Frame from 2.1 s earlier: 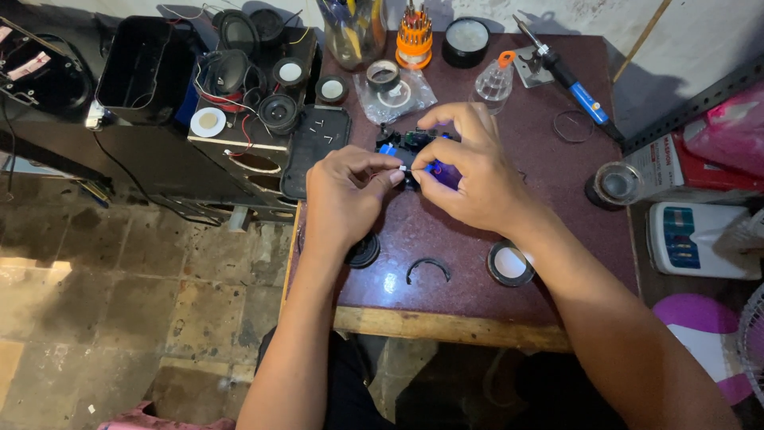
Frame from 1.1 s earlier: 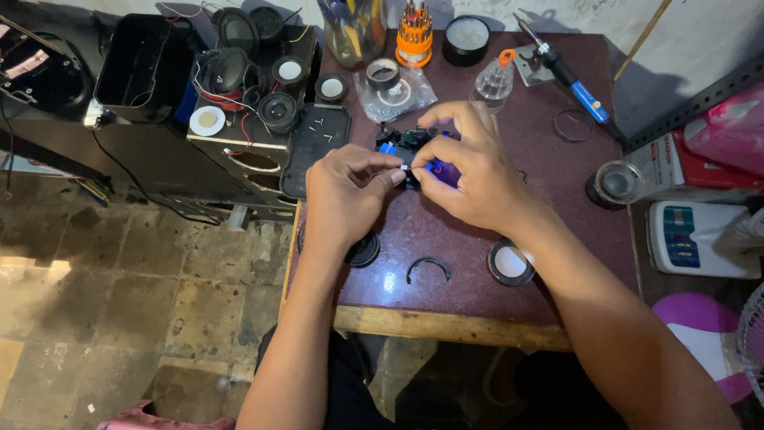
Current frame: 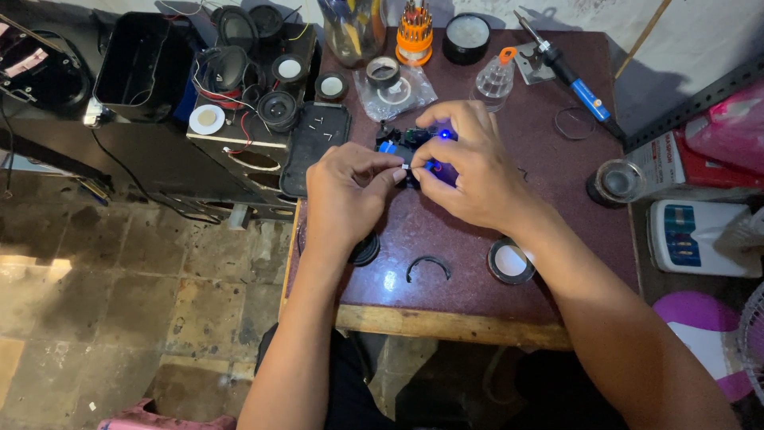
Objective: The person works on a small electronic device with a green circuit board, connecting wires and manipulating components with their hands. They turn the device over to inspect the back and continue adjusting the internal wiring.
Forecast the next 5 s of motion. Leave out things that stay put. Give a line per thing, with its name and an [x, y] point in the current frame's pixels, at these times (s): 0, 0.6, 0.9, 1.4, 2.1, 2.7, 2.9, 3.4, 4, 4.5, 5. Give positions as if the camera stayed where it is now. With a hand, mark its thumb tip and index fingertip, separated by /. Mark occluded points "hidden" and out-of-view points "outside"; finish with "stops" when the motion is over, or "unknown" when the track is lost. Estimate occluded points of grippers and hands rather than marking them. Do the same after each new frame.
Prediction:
left hand: [397, 171]/[402, 156] [399, 172]/[402, 159] [398, 171]/[403, 161] [398, 170]/[403, 161] [395, 167]/[398, 153] [396, 167]/[395, 152] [398, 172]/[396, 156] [408, 162]/[407, 134] [418, 152]/[421, 151] stops
right hand: [419, 167]/[422, 168] [418, 170]/[421, 170] [418, 169]/[421, 168] [417, 168]/[419, 165] [462, 123]/[444, 114] [443, 144]/[436, 137] [440, 141]/[435, 137] [434, 141]/[430, 141] [432, 146]/[432, 146] [450, 127]/[450, 128] [433, 147]/[430, 144]

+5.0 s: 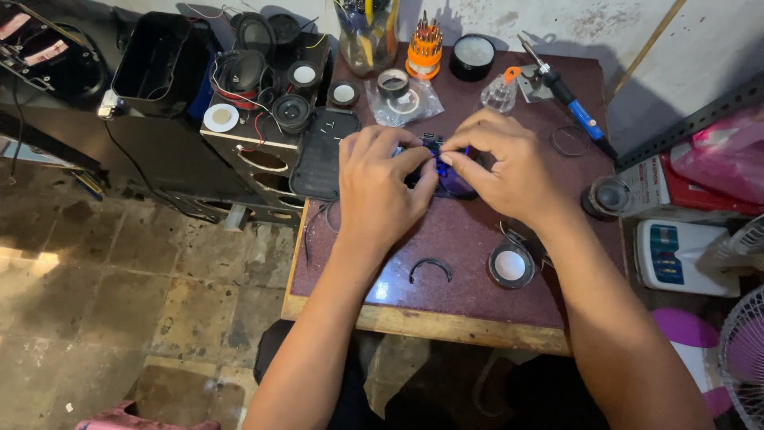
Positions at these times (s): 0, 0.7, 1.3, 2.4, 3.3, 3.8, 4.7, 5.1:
small electronic device with green circuit board and blue battery: [437, 167] [432, 166] [431, 165] [427, 170] [425, 168] [424, 169] [422, 163] [422, 163]
left hand: [428, 160]/[431, 158] [428, 159]/[429, 158] [434, 152]/[430, 151] [405, 142]/[403, 147] [404, 177]/[403, 158] [397, 170]/[403, 161] [404, 177]/[408, 166] [403, 176]/[408, 165]
right hand: [443, 154]/[441, 150] [441, 155]/[437, 147] [440, 158]/[436, 154] [437, 144]/[432, 141] [429, 156]/[424, 156] [429, 157]/[425, 157] [427, 167]/[423, 170] [427, 167]/[424, 170]

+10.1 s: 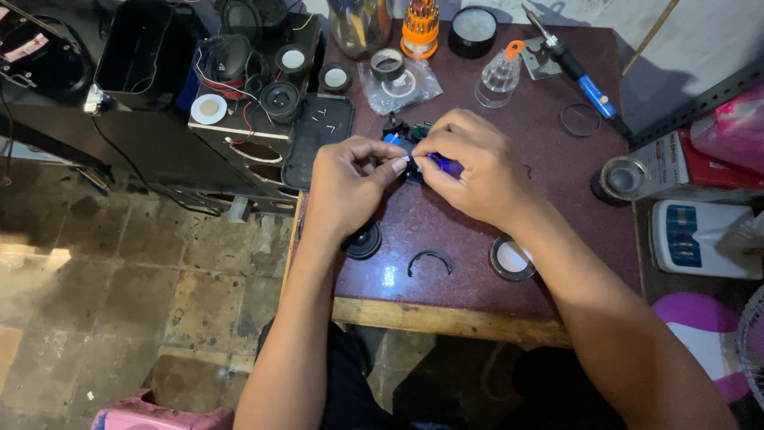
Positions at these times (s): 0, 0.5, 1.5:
small electronic device with green circuit board and blue battery: [415, 149] [426, 157] [439, 186]
left hand: [400, 162]/[402, 149] [391, 150]/[392, 137] [349, 135]/[354, 123]
right hand: [420, 152]/[417, 156] [437, 130]/[428, 126] [540, 145]/[531, 130]

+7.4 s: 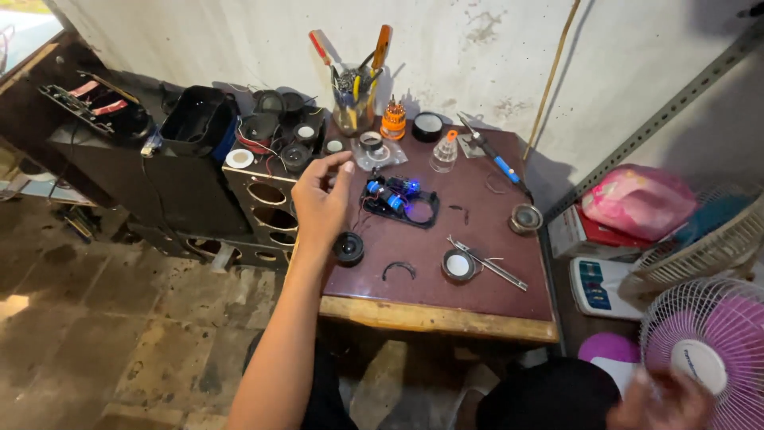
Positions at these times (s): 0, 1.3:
small round speaker with silver back: [458, 265] [438, 238]
left hand: [348, 165]/[347, 154] [419, 235]/[418, 228]
right hand: [621, 355]/[660, 349] [431, 259]/[433, 220]

